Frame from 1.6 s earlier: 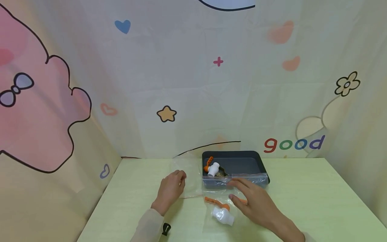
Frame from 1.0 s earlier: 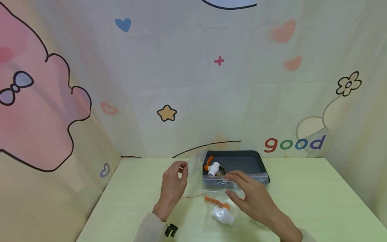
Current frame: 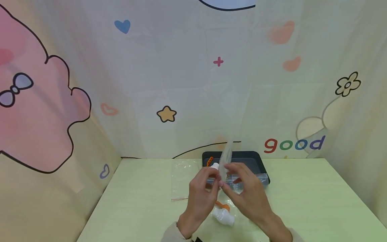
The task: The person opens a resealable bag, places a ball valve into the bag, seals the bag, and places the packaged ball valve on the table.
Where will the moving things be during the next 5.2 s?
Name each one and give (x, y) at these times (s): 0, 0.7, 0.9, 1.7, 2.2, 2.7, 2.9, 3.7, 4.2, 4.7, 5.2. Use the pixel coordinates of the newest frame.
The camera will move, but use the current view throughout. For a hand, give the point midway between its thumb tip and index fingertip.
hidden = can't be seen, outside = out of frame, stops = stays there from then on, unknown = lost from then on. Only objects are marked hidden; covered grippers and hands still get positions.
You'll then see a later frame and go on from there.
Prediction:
clear resealable bag with red zip line: (226, 163) (215, 162) (221, 165) (219, 174) (214, 189) (206, 188) stops
left hand: (220, 173) (212, 178) (207, 177) (211, 176) (205, 175) (198, 174) (198, 174) (199, 176) stops
right hand: (222, 173) (234, 176) (240, 175) (235, 176) (225, 184) (234, 166) (231, 159) (224, 162) (223, 166) (224, 166) (221, 160)

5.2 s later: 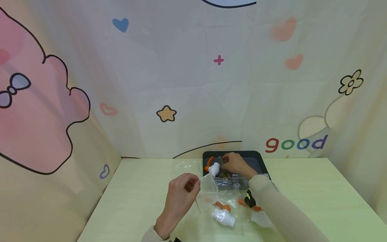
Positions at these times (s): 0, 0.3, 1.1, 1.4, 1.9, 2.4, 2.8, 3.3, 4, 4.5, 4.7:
clear resealable bag with red zip line: (207, 191) (207, 191) (206, 190) (207, 190) (207, 189) (213, 186) (217, 188) (218, 185) (219, 194) (216, 197) (213, 196)
brass ball valve: (224, 172) (224, 170) (226, 161) (227, 158) (227, 160) (226, 172) (221, 178) (219, 183) (216, 193) (213, 207) (210, 208)
left hand: (200, 178) (200, 178) (199, 177) (199, 177) (200, 175) (206, 173) (209, 171) (211, 172) (213, 173) (210, 170) (206, 169)
right hand: (222, 160) (221, 160) (226, 149) (229, 146) (235, 151) (235, 167) (227, 173) (220, 176) (215, 184) (215, 183) (218, 178)

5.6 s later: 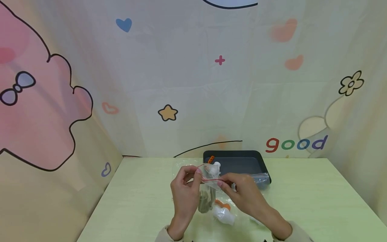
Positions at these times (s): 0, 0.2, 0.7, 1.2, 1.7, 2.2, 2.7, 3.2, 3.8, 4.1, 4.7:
clear resealable bag with red zip line: (209, 190) (210, 189) (218, 191) (223, 196) (223, 199) (223, 199) (221, 200) (222, 200) stops
brass ball valve: (206, 202) (207, 199) (226, 202) (225, 207) (224, 211) (224, 211) (220, 214) (224, 212) (224, 211) (226, 213) (227, 211)
left hand: (201, 167) (199, 167) (194, 166) (217, 171) (222, 177) (219, 177) (220, 178) (217, 179) (214, 180) (215, 180) (212, 181)
right hand: (218, 180) (218, 177) (225, 170) (226, 173) (223, 175) (225, 176) (224, 176) (225, 177) (227, 176) (226, 176) (229, 176)

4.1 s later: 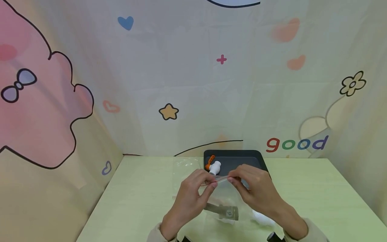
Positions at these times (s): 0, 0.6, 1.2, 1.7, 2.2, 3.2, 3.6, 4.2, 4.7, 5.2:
brass ball valve: (227, 212) (228, 210) (230, 208) (232, 210) (234, 208) (234, 207) (236, 210) (234, 211) stops
left hand: (217, 180) (214, 181) (212, 183) (210, 183) (208, 183) (202, 182) (205, 182) (209, 182) (212, 181) (214, 181)
right hand: (227, 176) (230, 175) (232, 174) (234, 173) (237, 172) (241, 170) (240, 172) (240, 172) (237, 173) (234, 175)

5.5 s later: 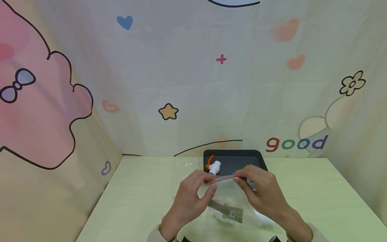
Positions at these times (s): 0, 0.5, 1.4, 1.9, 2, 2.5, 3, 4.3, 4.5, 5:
clear resealable bag with red zip line: (227, 200) (224, 202) (233, 199) (244, 198) (248, 199) (273, 208) (300, 217) (298, 206) (296, 204) (294, 202)
brass ball valve: (231, 213) (225, 215) (241, 211) (244, 208) (246, 209) (265, 214) (289, 225) (297, 223) (296, 221) (295, 219)
left hand: (216, 179) (218, 181) (206, 185) (221, 185) (225, 185) (250, 190) (275, 203) (271, 183) (268, 180) (264, 175)
right hand: (231, 176) (230, 177) (247, 171) (267, 172) (272, 174) (300, 179) (324, 186) (310, 172) (304, 168) (298, 167)

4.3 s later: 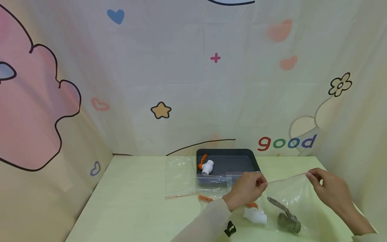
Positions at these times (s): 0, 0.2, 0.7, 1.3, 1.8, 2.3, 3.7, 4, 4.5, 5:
clear resealable bag with red zip line: (289, 204) (287, 202) (285, 200) (280, 202) stops
brass ball valve: (288, 221) (287, 219) (286, 217) (288, 212) stops
left hand: (263, 181) (260, 178) (256, 174) (242, 170) (225, 168) (208, 170) (188, 187) (186, 187) (180, 179) (184, 173)
right hand: (300, 171) (295, 167) (288, 166) (283, 162) (268, 159) (248, 165) (222, 182) (222, 183) (220, 182) (213, 178)

